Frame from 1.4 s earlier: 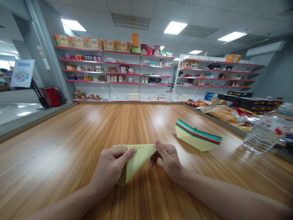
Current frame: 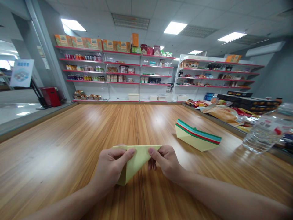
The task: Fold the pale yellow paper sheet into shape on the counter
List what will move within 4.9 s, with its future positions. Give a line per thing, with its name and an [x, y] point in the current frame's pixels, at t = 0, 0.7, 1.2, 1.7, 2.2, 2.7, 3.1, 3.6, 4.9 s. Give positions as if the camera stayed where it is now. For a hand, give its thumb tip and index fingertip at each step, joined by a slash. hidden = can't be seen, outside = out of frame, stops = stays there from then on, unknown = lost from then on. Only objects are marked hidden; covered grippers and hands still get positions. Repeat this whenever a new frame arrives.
pale yellow folded paper: [135, 160] [132, 167] [133, 167] [134, 168] [133, 169] [133, 170] [136, 170] [135, 170] [132, 171]
left hand: [134, 150]/[134, 165] [136, 149]/[136, 163] [136, 150]/[135, 167] [136, 151]/[136, 167] [136, 150]/[137, 167] [137, 151]/[138, 166] [137, 156]/[138, 173] [137, 155]/[138, 171] [136, 151]/[138, 165]
right hand: [150, 149]/[149, 166] [148, 148]/[147, 171] [146, 154]/[146, 175] [146, 155]/[146, 178] [142, 157]/[144, 180] [143, 158]/[143, 179] [140, 170]/[140, 181] [140, 168]/[142, 184] [151, 145]/[147, 166]

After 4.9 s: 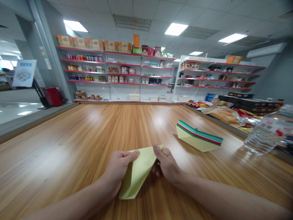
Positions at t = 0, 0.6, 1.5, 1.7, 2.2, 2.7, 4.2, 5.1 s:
pale yellow folded paper: [136, 169] [139, 172] [140, 165] [140, 165] [140, 165] [140, 164] [139, 162] [139, 160]
left hand: [140, 150]/[142, 164] [141, 151]/[143, 168] [142, 154]/[140, 171] [142, 154]/[139, 171] [141, 151]/[141, 166] [141, 150]/[141, 165] [141, 149]/[139, 164] [138, 147]/[140, 159]
right hand: [154, 144]/[150, 165] [150, 165]/[145, 177] [147, 162]/[149, 177] [146, 162]/[150, 178] [143, 167]/[152, 188] [142, 167]/[152, 189] [138, 176]/[149, 192] [142, 197]/[146, 196]

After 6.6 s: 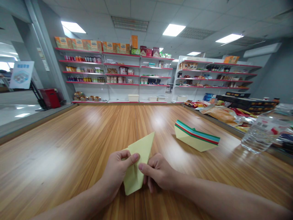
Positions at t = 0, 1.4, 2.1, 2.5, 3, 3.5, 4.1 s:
pale yellow folded paper: [137, 163] [136, 167] [134, 161] [131, 164] [132, 164] [132, 167] [132, 170]
left hand: [139, 154]/[134, 165] [140, 157]/[132, 169] [137, 158]/[132, 172] [135, 151]/[129, 171] [136, 151]/[132, 170] [136, 151]/[135, 165] [137, 153]/[136, 167]
right hand: [139, 164]/[147, 187] [151, 146]/[152, 163] [154, 139]/[154, 148] [148, 146]/[152, 151] [149, 145]/[150, 154] [146, 151]/[146, 170] [145, 158]/[145, 181]

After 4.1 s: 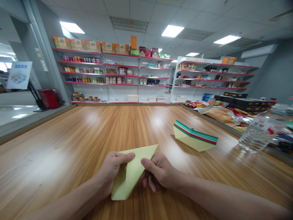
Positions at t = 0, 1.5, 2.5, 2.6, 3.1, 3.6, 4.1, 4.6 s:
pale yellow folded paper: [131, 170] [136, 163] [135, 162] [134, 162] [133, 164] [134, 167] [133, 171] [132, 172]
left hand: [135, 153]/[135, 167] [138, 156]/[132, 166] [138, 156]/[132, 167] [139, 156]/[132, 169] [135, 152]/[132, 147] [136, 152]/[135, 153] stops
right hand: [143, 159]/[144, 181] [134, 174]/[140, 188] [136, 166]/[141, 185] [137, 165]/[141, 182] [138, 161]/[140, 173] [141, 158]/[142, 168] [148, 147]/[149, 162] [146, 148]/[147, 163]

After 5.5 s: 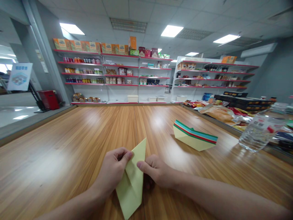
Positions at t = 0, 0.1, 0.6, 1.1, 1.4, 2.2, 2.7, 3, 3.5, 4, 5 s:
pale yellow folded paper: [131, 180] [130, 175] [130, 170] [129, 161] [123, 183] [122, 192] [122, 199] [123, 199] [121, 203] [120, 205] [118, 204]
left hand: [133, 151]/[132, 161] [132, 150]/[131, 159] [130, 146]/[130, 154] [126, 144]/[126, 152] [127, 140]/[121, 156] [131, 143]/[123, 160] [134, 148]/[127, 166] [134, 150]/[130, 170] [138, 154]/[142, 185] [140, 156]/[148, 188] [139, 154]/[142, 187]
right hand: [137, 164]/[145, 184] [135, 168]/[145, 187] [135, 180]/[138, 206] [135, 169]/[142, 192] [132, 194]/[148, 217] [128, 195]/[143, 204] [130, 176]/[138, 193] [132, 177]/[137, 192] [135, 172]/[141, 193] [137, 164]/[141, 184] [139, 160]/[139, 180]

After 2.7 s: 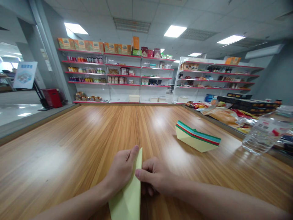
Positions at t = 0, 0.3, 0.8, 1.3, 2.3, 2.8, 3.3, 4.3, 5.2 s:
pale yellow folded paper: [128, 196] [129, 196] [126, 200] [127, 202] [124, 200] [125, 199] [127, 196] [128, 195] [127, 189]
left hand: [139, 146]/[131, 164] [139, 149]/[135, 168] [143, 152]/[147, 183] [145, 155]/[153, 186] [144, 152]/[148, 185] [141, 151]/[142, 180] [139, 148]/[135, 168] [137, 146]/[130, 163] [130, 140]/[124, 155]
right hand: [135, 174]/[143, 191] [137, 175]/[141, 189] [141, 170]/[146, 191] [142, 162]/[146, 182] [144, 159]/[144, 179] [141, 167]/[143, 192] [138, 177]/[142, 201] [135, 193]/[143, 211] [138, 204]/outside

